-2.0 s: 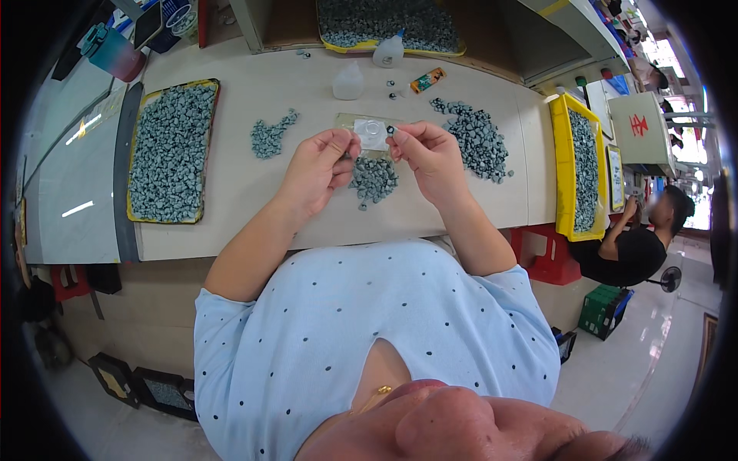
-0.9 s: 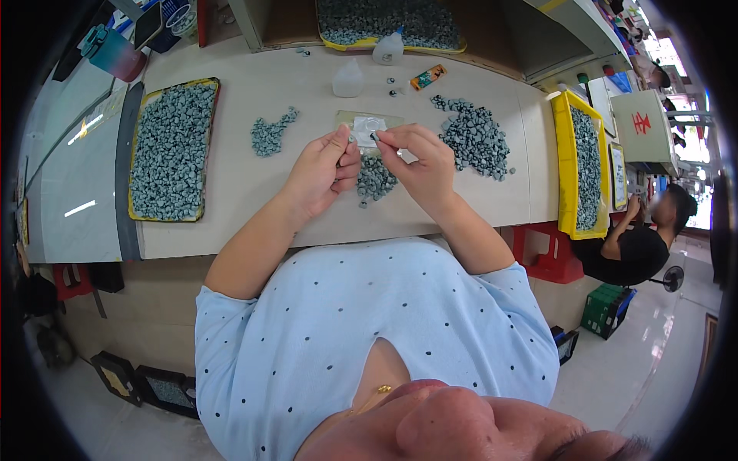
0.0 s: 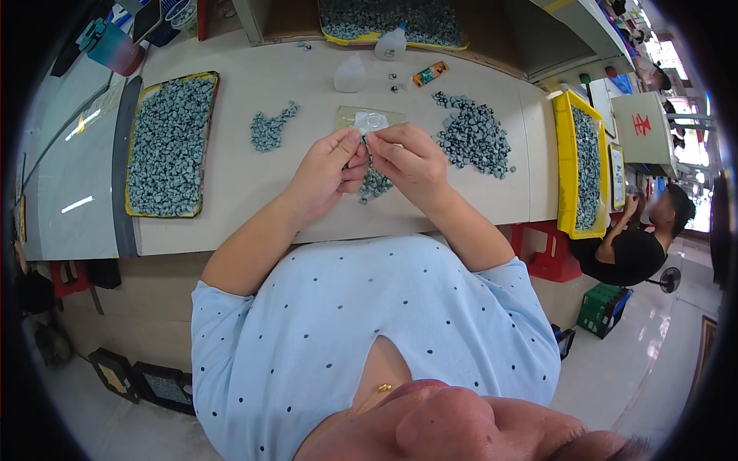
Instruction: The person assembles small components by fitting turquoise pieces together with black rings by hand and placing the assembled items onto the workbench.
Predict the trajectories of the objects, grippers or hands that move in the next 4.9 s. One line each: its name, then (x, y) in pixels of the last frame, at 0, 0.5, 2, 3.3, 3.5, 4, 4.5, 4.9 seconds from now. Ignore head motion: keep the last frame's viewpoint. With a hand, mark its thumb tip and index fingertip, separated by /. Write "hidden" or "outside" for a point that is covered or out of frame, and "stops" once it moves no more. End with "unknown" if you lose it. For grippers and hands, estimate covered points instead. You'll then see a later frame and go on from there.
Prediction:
turquoise piece with black ring: hidden hidden (376, 140) (378, 123) (374, 125) (366, 132) (367, 136) (380, 141)
left hand: (356, 132)/(358, 152) (366, 142)/(366, 156) (366, 137)/(377, 142) (354, 126)/(360, 130) (351, 123)/(359, 140) (354, 127)/(359, 145) (358, 129)/(362, 145) (373, 141)/(370, 156)
right hand: (373, 150)/(371, 140) (382, 154)/(379, 146) (386, 147)/(384, 136) (383, 134)/(383, 128) (381, 136)/(381, 126) (374, 143)/(373, 135) (374, 146)/(374, 138) (396, 143)/(391, 132)

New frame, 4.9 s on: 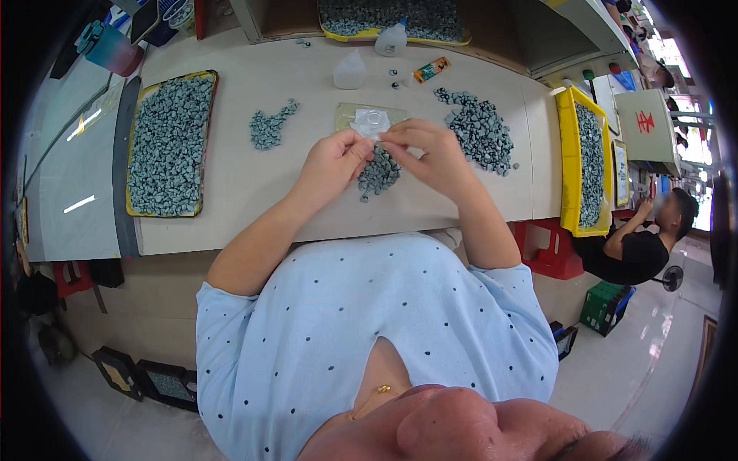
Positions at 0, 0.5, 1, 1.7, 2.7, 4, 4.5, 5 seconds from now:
turquoise piece with black ring: hidden (436, 132) (380, 142) (373, 139) (379, 119) (364, 131) (360, 139) (371, 143)
left hand: (371, 142)/(368, 157) (366, 148)/(370, 138) (374, 142)/(380, 149) (368, 145)/(372, 148) (349, 129)/(353, 122) (353, 126)/(353, 147) (351, 126)/(355, 145) (366, 143)/(360, 152)
right hand: (395, 144)/(390, 133) (436, 137)/(433, 128) (388, 154)/(389, 142) (385, 150)/(382, 139) (390, 135)/(384, 119) (374, 146)/(372, 134) (369, 153)/(368, 141) (386, 151)/(382, 140)

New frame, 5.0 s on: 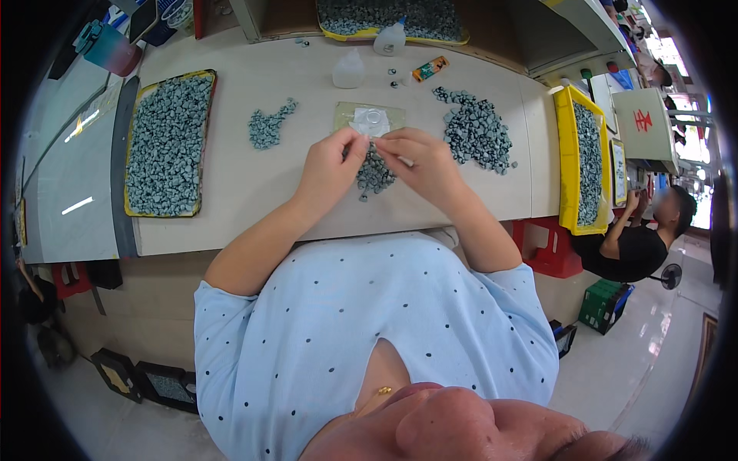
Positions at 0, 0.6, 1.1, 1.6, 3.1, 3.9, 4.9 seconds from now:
turquoise piece with black ring: hidden (433, 137) (377, 138) (370, 139) (372, 127) (357, 135) hidden
left hand: (368, 142)/(361, 150) (356, 137)/(361, 135) (362, 140)/(372, 149) (360, 137)/(365, 142) (344, 120)/(340, 149) (349, 124)/(347, 152) (362, 142)/(370, 142)
right hand: (388, 150)/(384, 138) (433, 142)/(430, 129) (385, 146)/(389, 135) (384, 145)/(380, 135) (379, 136)/(379, 126) (364, 147)/(365, 141) (445, 120)/(443, 110)

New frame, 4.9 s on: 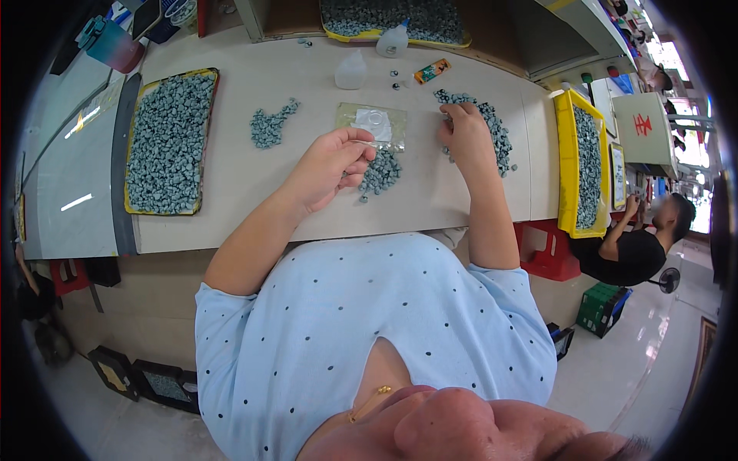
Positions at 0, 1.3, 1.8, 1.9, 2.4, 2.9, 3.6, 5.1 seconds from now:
turquoise piece with black ring: (446, 119) (378, 144) (380, 137) (381, 137) (384, 124) (377, 125) (365, 138) hidden
left hand: (365, 143)/(373, 143) (371, 139)/(375, 155) (361, 139)/(376, 150) (361, 140)/(376, 147) (356, 134)/(357, 136) (344, 125)/(348, 155) (356, 127)/(348, 157) (364, 141)/(369, 142)
right hand: (447, 122)/(445, 112) (386, 153)/(381, 140) (390, 147)/(384, 135) (391, 145)/(385, 135) (396, 137)/(391, 123) (390, 140)/(384, 128) (373, 151)/(371, 141) (444, 121)/(442, 109)

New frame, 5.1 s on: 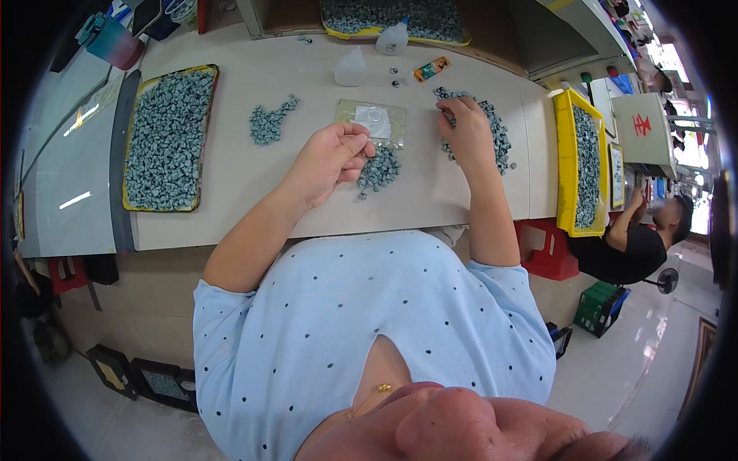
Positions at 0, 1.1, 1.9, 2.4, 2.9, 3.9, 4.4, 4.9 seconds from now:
turquoise piece with black ring: (446, 113) (373, 142) (382, 142) (379, 141) (377, 137) (384, 118) (378, 119) (372, 123)
left hand: (364, 136)/(369, 137) (368, 136)/(382, 142) (372, 136)/(381, 145) (369, 138)/(378, 144) (370, 138)/(379, 141) (353, 124)/(359, 114) (349, 120)/(355, 136) (351, 119)/(354, 141)
right hand: (444, 117)/(442, 105) (382, 147)/(378, 134) (384, 152)/(387, 137) (385, 147)/(385, 134) (386, 147)/(386, 135) (398, 135)/(390, 121) (385, 126)/(385, 122) (377, 133)/(380, 126)

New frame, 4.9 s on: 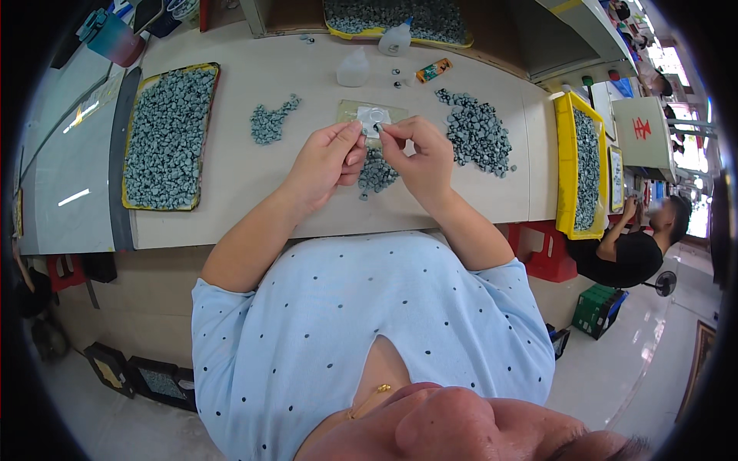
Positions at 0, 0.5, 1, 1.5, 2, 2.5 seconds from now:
turquoise piece with black ring: (377, 127) (366, 134) (367, 138) hidden hidden hidden
left hand: (356, 123)/(359, 145) (355, 125)/(357, 147) (359, 127)/(365, 146) (380, 143)/(372, 165) (376, 147)/(382, 144) (374, 137)/(378, 142)
right hand: (382, 137)/(385, 130) (373, 146)/(375, 137) (372, 147)/(373, 140) (459, 106)/(448, 86) (470, 135)/(454, 117) (456, 142)/(456, 136)

